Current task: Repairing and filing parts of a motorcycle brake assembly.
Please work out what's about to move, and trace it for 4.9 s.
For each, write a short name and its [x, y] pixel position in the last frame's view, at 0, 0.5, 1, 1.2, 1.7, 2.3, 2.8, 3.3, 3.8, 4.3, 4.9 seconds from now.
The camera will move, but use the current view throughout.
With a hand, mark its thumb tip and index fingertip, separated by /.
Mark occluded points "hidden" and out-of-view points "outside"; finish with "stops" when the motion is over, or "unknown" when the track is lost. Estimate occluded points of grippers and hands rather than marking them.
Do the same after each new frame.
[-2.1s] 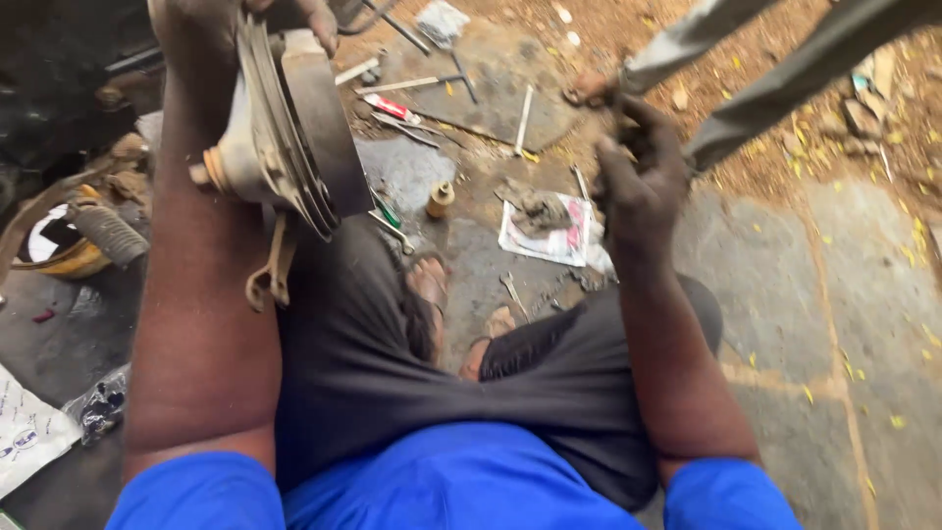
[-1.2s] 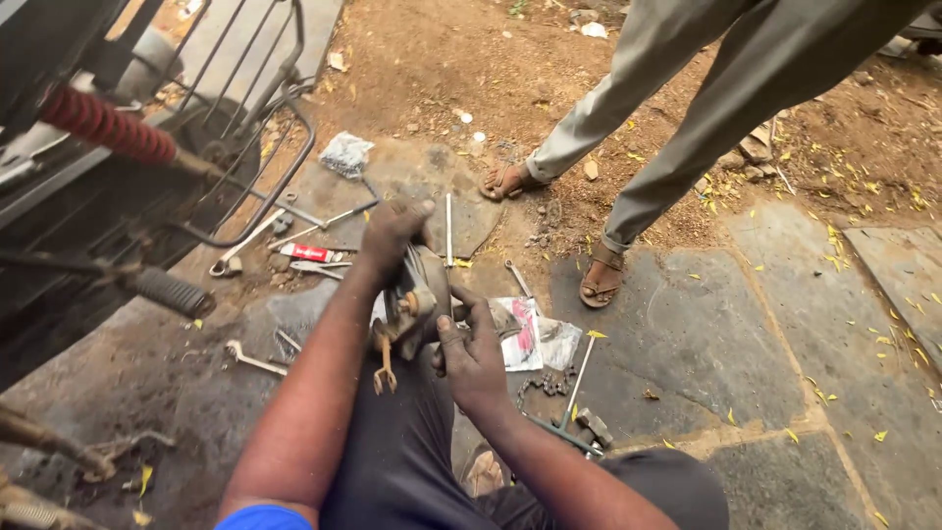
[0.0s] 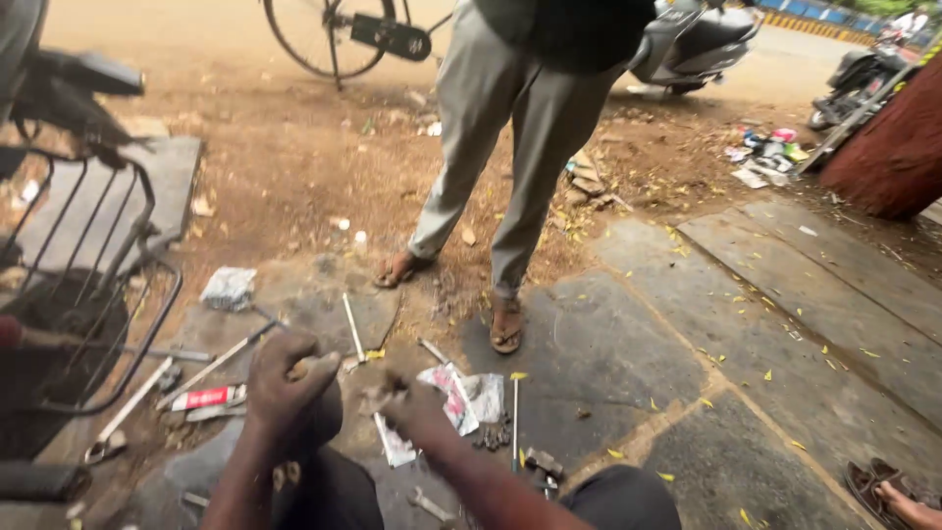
round metal drum brake assembly: [315, 412] [327, 420] [310, 432] [295, 440] [309, 436] [258, 433] [260, 443] [257, 441] [265, 438] [257, 441] [257, 439]
flat metal hand file: [371, 392] [405, 353] [349, 360] [323, 366] [324, 367] [272, 362] [325, 360] [296, 370] [286, 356] [283, 360] [279, 370]
left hand: [334, 362]/[318, 361] [334, 371]/[327, 358] [337, 387]/[318, 335] [331, 396]/[291, 337] [338, 390]/[282, 311] [289, 426]/[217, 340] [357, 447]/[279, 358] [346, 452]/[260, 373] [344, 447]/[246, 382] [347, 457]/[259, 383] [335, 451]/[233, 382]
right hand: [383, 404]/[382, 375] [418, 376]/[412, 352] [369, 400]/[361, 355] [354, 405]/[349, 356] [341, 411]/[330, 360] [315, 402]/[295, 360] [334, 393]/[322, 362] [322, 410]/[306, 362] [322, 394]/[305, 350] [321, 399]/[305, 359] [314, 409]/[299, 364]

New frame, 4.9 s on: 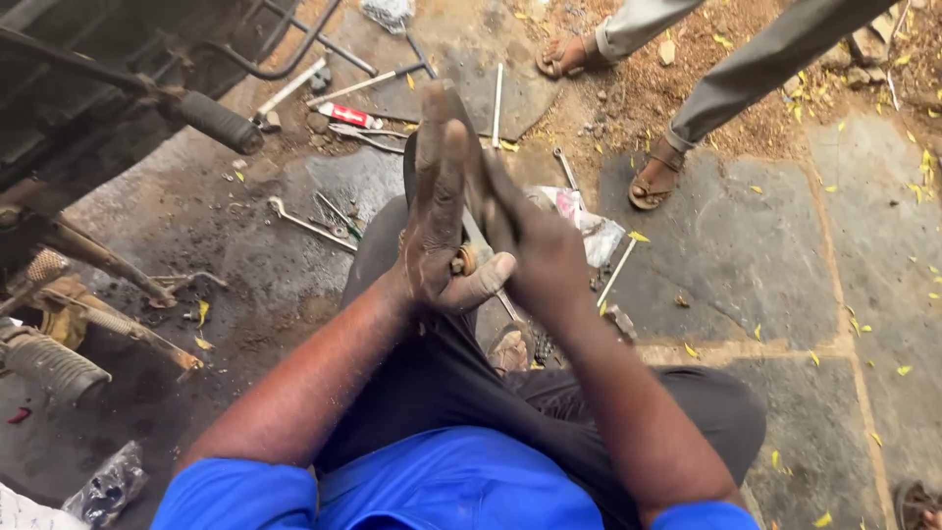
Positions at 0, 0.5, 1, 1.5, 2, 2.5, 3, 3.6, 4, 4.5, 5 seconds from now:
round metal drum brake assembly: [447, 212] [450, 207] [446, 206] [456, 192] [451, 199] [443, 188] [449, 210] [441, 215] [439, 224] [444, 206] [445, 219]
flat metal hand file: [471, 144] [469, 124] [455, 151] [463, 120] [460, 125] [460, 121] [861, 170] [529, 28] [482, 164] [485, 147] hidden
left hand: [510, 262]/[450, 136] [514, 245]/[442, 122] [477, 229]/[391, 101] [488, 218]/[412, 87] [478, 211]/[409, 90] [468, 207]/[447, 175] [473, 204]/[408, 78] [452, 214]/[433, 107] [455, 209]/[420, 96] [457, 201]/[425, 93] [462, 210]/[441, 104]
right hand: [489, 205]/[493, 148] [490, 184]/[482, 129] [487, 212]/[490, 156] [461, 212]/[485, 139] [465, 200]/[477, 121] [472, 180]/[478, 136] [853, 171]/[845, 181] [596, 177]/[568, 77] [519, 261]/[502, 152] [513, 228]/[504, 121] outside

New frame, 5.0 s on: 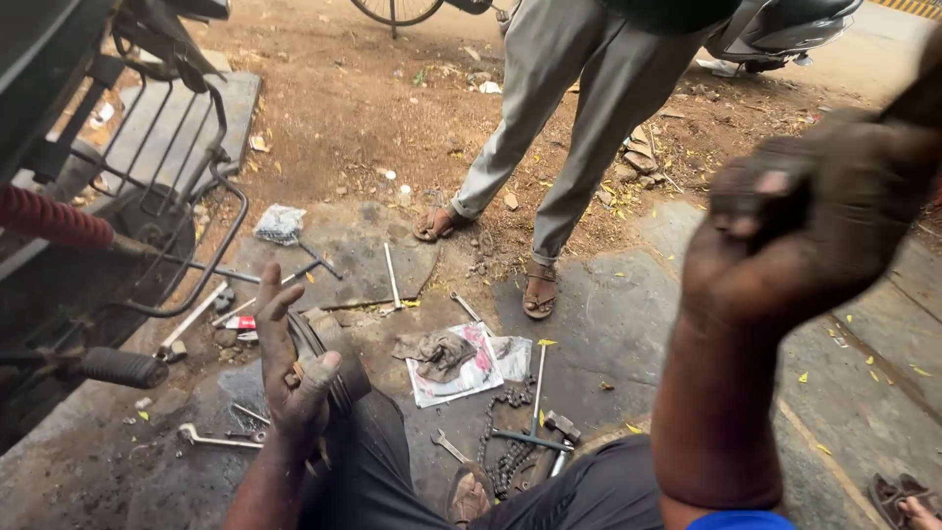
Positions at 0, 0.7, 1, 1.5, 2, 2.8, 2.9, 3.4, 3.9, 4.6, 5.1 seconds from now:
round metal drum brake assembly: [327, 371] [328, 367] [327, 367] [333, 369] [342, 380] [316, 373] [314, 387] [284, 358] [334, 384] [312, 368] [306, 377]
flat metal hand file: [916, 97] [466, 230] [638, 207] [734, 155] [628, 214] [495, 287] [586, 264] outside [674, 237] [470, 243] [458, 263]
left hand: [337, 359]/[302, 287] [334, 358]/[300, 285] [336, 358]/[299, 288] [337, 351]/[287, 280] [333, 344]/[305, 286] [298, 349]/[273, 284] [293, 357]/[274, 290] [280, 363]/[283, 306] [307, 353]/[327, 328] [298, 328]/[310, 308] [276, 334]/[295, 313]
right hand: [795, 168]/[784, 159] [492, 286]/[491, 227] [603, 245]/[638, 195] [725, 230]/[744, 204] [668, 233]/[680, 221] [502, 335]/[498, 303] [570, 316]/[570, 300] outside/[934, 330] [653, 293]/[654, 271] [513, 263]/[510, 197] [504, 259]/[476, 211]

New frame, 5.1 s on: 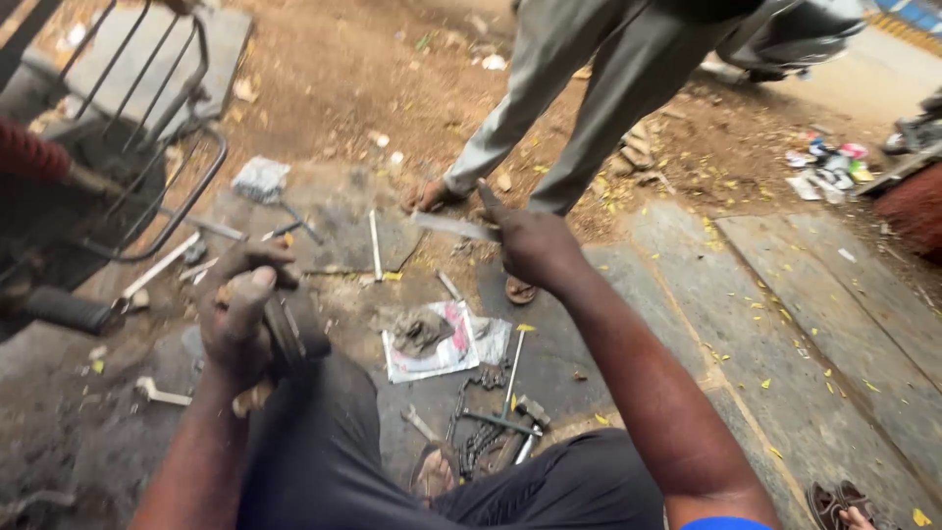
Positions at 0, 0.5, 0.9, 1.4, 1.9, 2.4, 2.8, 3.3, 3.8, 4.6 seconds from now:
round metal drum brake assembly: [291, 327] [308, 317] [266, 320] [288, 314] [315, 324] [312, 322] [303, 331] [303, 332] [305, 316] [320, 320]
flat metal hand file: [456, 228] [464, 250] [565, 137] [434, 370] [439, 361] [439, 350] [400, 324] [318, 266] [346, 286] [377, 249]
left hand: [263, 278]/[284, 259] [278, 272]/[298, 255] [234, 276]/[259, 266] [255, 263]/[275, 268] [314, 263]/[323, 270] [313, 267]/[310, 276] [310, 268]/[281, 204] [321, 292]/[277, 213] [372, 325]/[319, 238] [379, 348]/[327, 256]
right hand: [504, 230]/[481, 176] [488, 251]/[464, 175] [558, 194]/[570, 144] [455, 388]/[454, 344] [462, 385]/[455, 346] [470, 375]/[463, 348] [428, 351]/[419, 303] [351, 310]/[338, 255] [371, 323]/[350, 260] [386, 291]/[382, 245]

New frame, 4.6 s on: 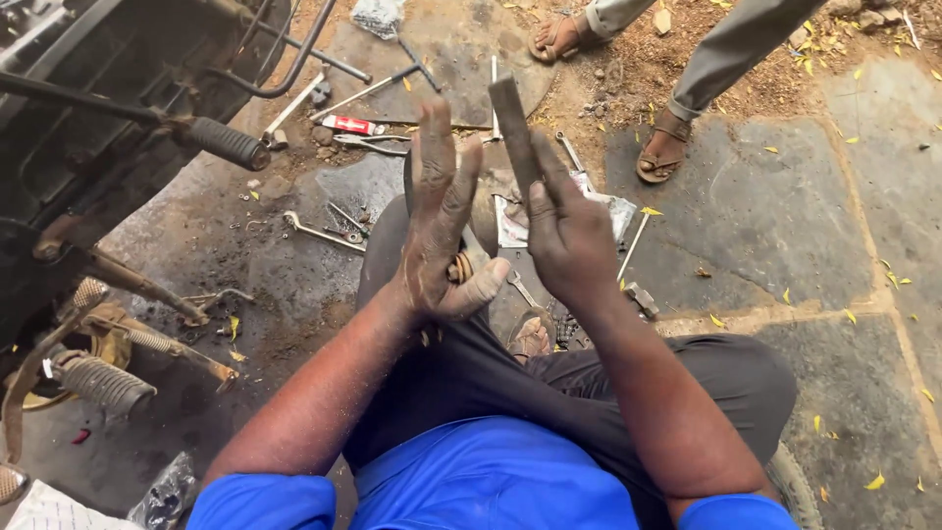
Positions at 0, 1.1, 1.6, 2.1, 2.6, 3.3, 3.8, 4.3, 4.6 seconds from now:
round metal drum brake assembly: [453, 224] [437, 227] [430, 221] [443, 226] [452, 216] [437, 219] [419, 212] [406, 219] [423, 223]
flat metal hand file: [517, 140] [460, 180] [513, 110] outside [449, 140] [443, 136] [423, 152] [422, 136] [432, 137]
left hand: [512, 264]/[470, 149] [498, 258]/[446, 147] [493, 253]/[433, 134] [476, 243]/[404, 109] [484, 231]/[411, 102] [473, 206]/[391, 105] [446, 184]/[349, 92] [440, 203]/[326, 121] [463, 221]/[350, 122]
right hand: [521, 193]/[523, 135] [478, 225]/[473, 155] [527, 155]/[525, 102] [637, 4]/outside [471, 202]/[465, 143] [479, 200]/[461, 131] [456, 211]/[452, 149] [449, 206]/[444, 133] [457, 214]/[456, 134]

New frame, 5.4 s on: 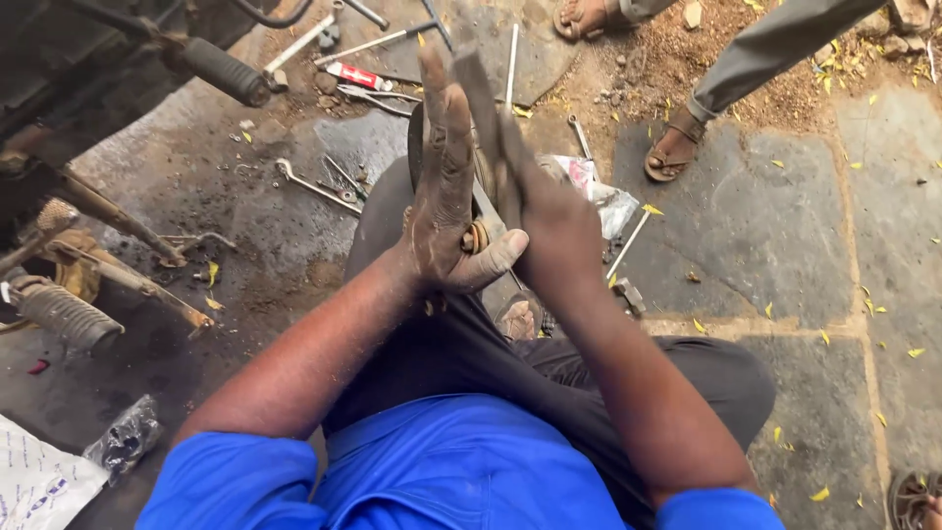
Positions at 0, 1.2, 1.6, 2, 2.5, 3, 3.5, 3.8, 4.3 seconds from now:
round metal drum brake assembly: [456, 191] [463, 174] [460, 161] [459, 166] [464, 172] [477, 180] [497, 183] stops
flat metal hand file: [481, 106] [481, 88] [483, 87] [481, 102] [480, 75] [485, 119] [497, 104] stops
left hand: [529, 237]/[451, 108] [491, 164]/[409, 21] [494, 144]/[407, 6] [493, 155]/[412, 7] [502, 175]/[428, 32] [500, 178]/[450, 46] [523, 197]/[461, 35] [521, 197]/[463, 37] [522, 197]/[454, 38]
right hand: [503, 164]/[512, 98] [502, 149]/[499, 93] [506, 147]/[507, 84] [504, 157]/[507, 94] [507, 128]/[507, 72] [499, 164]/[500, 102] [499, 168]/[515, 99] [493, 181]/[516, 99] [491, 177]/[511, 101]

